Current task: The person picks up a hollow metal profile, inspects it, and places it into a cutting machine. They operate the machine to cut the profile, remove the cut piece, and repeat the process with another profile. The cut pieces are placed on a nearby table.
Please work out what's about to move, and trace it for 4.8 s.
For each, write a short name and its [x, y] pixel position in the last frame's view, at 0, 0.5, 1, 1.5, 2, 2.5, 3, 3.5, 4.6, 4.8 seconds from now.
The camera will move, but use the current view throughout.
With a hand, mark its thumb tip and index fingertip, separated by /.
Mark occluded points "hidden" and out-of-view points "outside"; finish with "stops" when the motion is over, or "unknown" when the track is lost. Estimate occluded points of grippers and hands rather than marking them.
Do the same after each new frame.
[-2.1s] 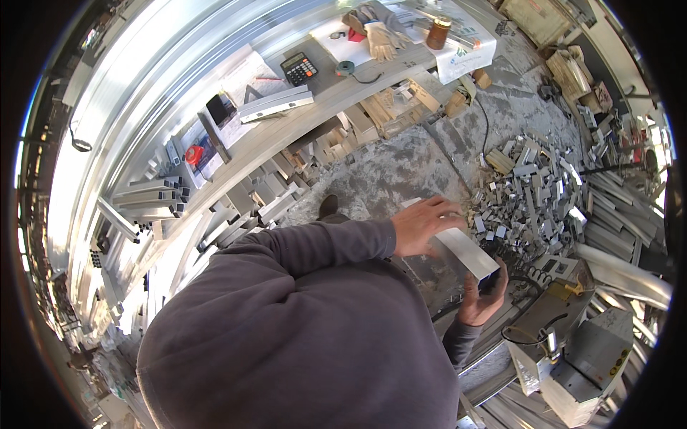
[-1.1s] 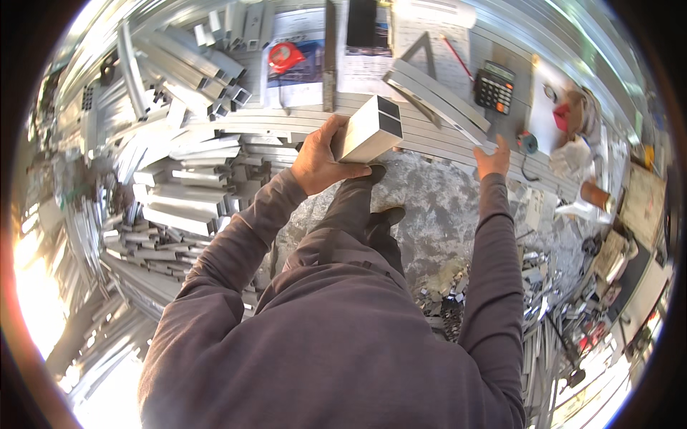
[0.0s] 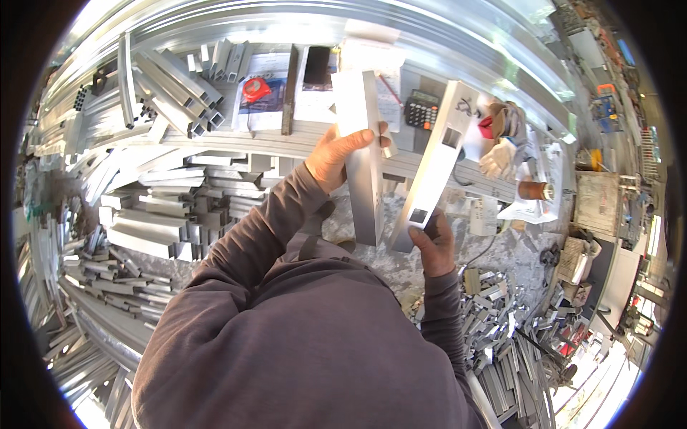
plain two-chamber hollow aluminium profile: [363, 156] [428, 207] [434, 226] [432, 227] [425, 220] [418, 222] [404, 223] [397, 218] [407, 212] [405, 210]
marked aluminium profile with square holes: [435, 166] [464, 225] [471, 252] [468, 264] [459, 263] [449, 264] [433, 258] [423, 250] [432, 240] [428, 234]
left hand: [370, 134]/[383, 122] [455, 218]/[459, 167] [461, 240]/[475, 182] [450, 260]/[475, 195] [435, 266]/[464, 185] [425, 269]/[452, 182] [415, 259]/[446, 186] [412, 246]/[440, 173] [430, 227]/[451, 166] [429, 217]/[448, 165]
right hand: [411, 234]/[418, 208] [425, 270]/[452, 234] [432, 293]/[475, 243] [417, 283]/[477, 254] [416, 276]/[467, 253] [405, 276]/[462, 254] [401, 280]/[457, 255] [398, 277]/[455, 244] [408, 265]/[463, 222] [407, 263]/[461, 216]

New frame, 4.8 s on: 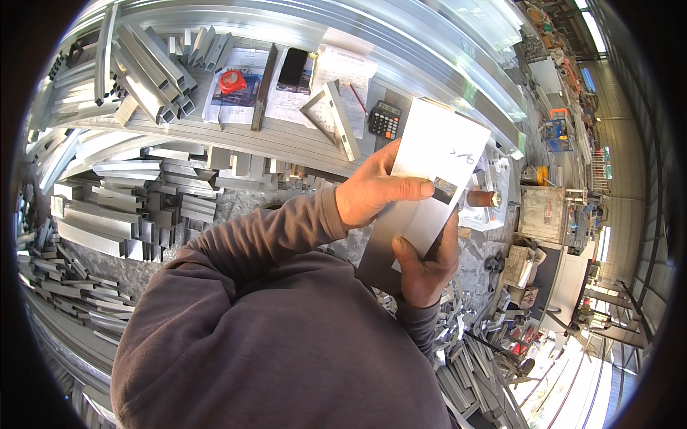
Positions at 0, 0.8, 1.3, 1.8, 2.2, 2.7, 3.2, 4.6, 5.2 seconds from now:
plain two-chamber hollow aluminium profile: [401, 190] [397, 185] [395, 149] [359, 123] [348, 118] [347, 124] [330, 126] [300, 157] [235, 173]
marked aluminium profile with square holes: [438, 198] [433, 194] [427, 147] [396, 114] [382, 108] [381, 114] [360, 113] [321, 138] [380, 180]
left hand: [431, 190]/[437, 155] [433, 169]/[443, 148] [415, 79]/[435, 94] [364, 49]/[387, 56] [345, 47]/[370, 51] [342, 58]/[365, 62] [315, 68]/[336, 66] [272, 93]/[297, 85] [220, 137]/[225, 143]
right hand: [399, 239]/[444, 198] [401, 226]/[449, 184] [408, 143]/[424, 105] [367, 109]/[366, 81] [352, 108]/[350, 83] [351, 116]/[349, 91] [331, 120]/[328, 99] [312, 154]/[317, 97] [377, 185]/[394, 169]

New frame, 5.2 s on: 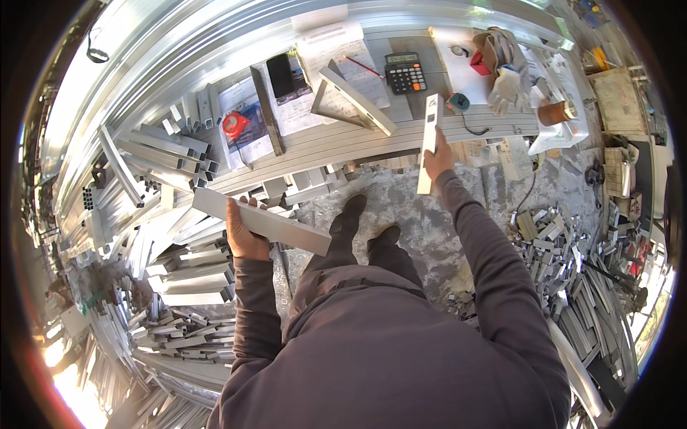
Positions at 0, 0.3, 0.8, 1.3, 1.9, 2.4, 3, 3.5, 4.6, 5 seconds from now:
plain two-chamber hollow aluminium profile: [261, 222] [254, 220] [285, 174] [506, 214] [518, 370] [518, 405] [497, 418] [477, 426] stops
marked aluminium profile with square holes: [429, 144] [383, 94] [368, 95] [368, 95] hidden hidden hidden hidden hidden hidden
left hand: [227, 202]/[239, 200] [227, 202]/[238, 197] [281, 163]/[288, 149] [519, 242]/[525, 199] [503, 372]/[526, 373] [508, 412]/[518, 400] [509, 419]/[513, 415] [508, 424]/[509, 424] [498, 418]/[498, 419] [499, 417]/[499, 419]
right hand: [427, 152]/[436, 125] [401, 119]/[395, 94] [362, 157]/[360, 129] [468, 281]/[500, 259] [503, 392]/[525, 387] [500, 405]/[509, 393] [482, 419]/[477, 421] outside outside outside

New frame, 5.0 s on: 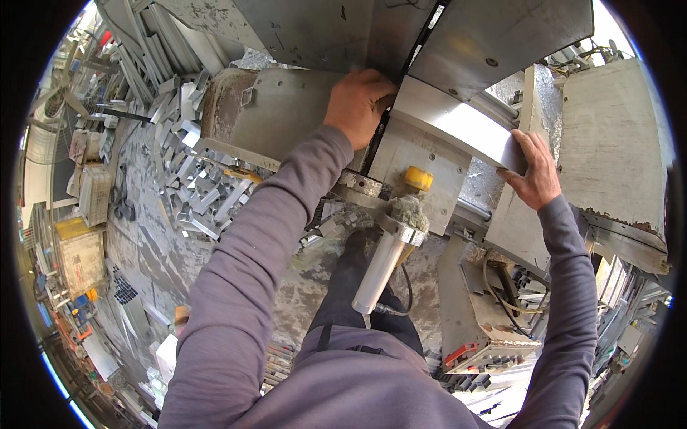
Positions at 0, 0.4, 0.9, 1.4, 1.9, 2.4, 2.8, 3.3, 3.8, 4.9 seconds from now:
right hand: [505, 172]/[515, 132] [502, 172]/[501, 124] [474, 149]/[466, 116] [471, 147]/[458, 114] [471, 146]/[458, 114] [470, 147]/[459, 114] [473, 146]/[461, 113] [470, 144]/[458, 113] [481, 172]/[478, 138] [480, 373]/[488, 368]

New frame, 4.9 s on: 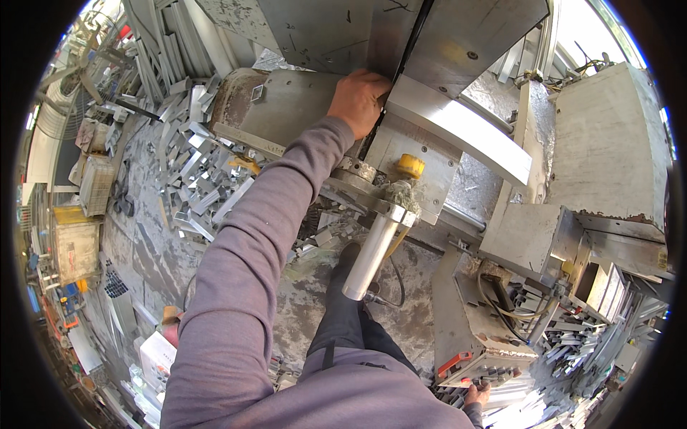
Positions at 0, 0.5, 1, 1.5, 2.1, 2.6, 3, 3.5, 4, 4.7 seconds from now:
left hand: [381, 93]/[390, 90] [381, 93]/[391, 90] [381, 94]/[391, 90] [378, 95]/[391, 88] [375, 90]/[376, 83] [312, 314]/[309, 312] [324, 367]/[319, 365] [300, 347]/[300, 344] [304, 379]/[302, 374] [302, 381]/[298, 375]
right hand: [473, 387]/[482, 382] [472, 386]/[479, 386] [474, 382]/[478, 387] [475, 381]/[478, 387] [471, 382]/[472, 384] [495, 385]/[509, 379] [494, 380]/[510, 374] [491, 381]/[508, 376] [490, 375]/[505, 366] [490, 377]/[506, 368]

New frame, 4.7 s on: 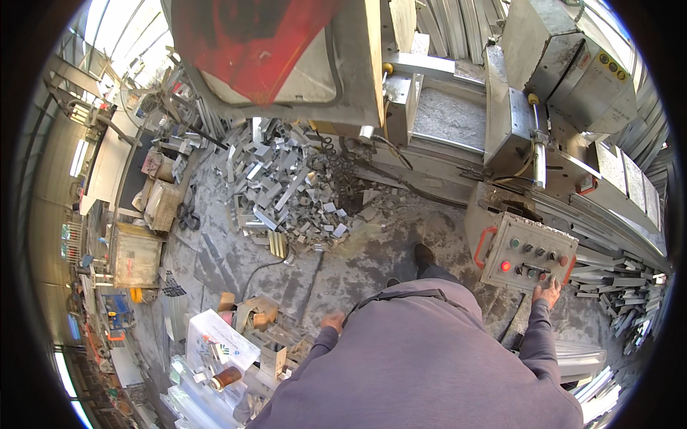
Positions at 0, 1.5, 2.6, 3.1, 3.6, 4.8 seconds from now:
left hand: [345, 311]/[343, 310] [363, 285]/[363, 286] stops
right hand: [540, 288]/[554, 275] [539, 293]/[554, 280] [539, 294]/[554, 280] [539, 294]/[554, 281] [539, 294]/[554, 281] [530, 292]/[542, 285]

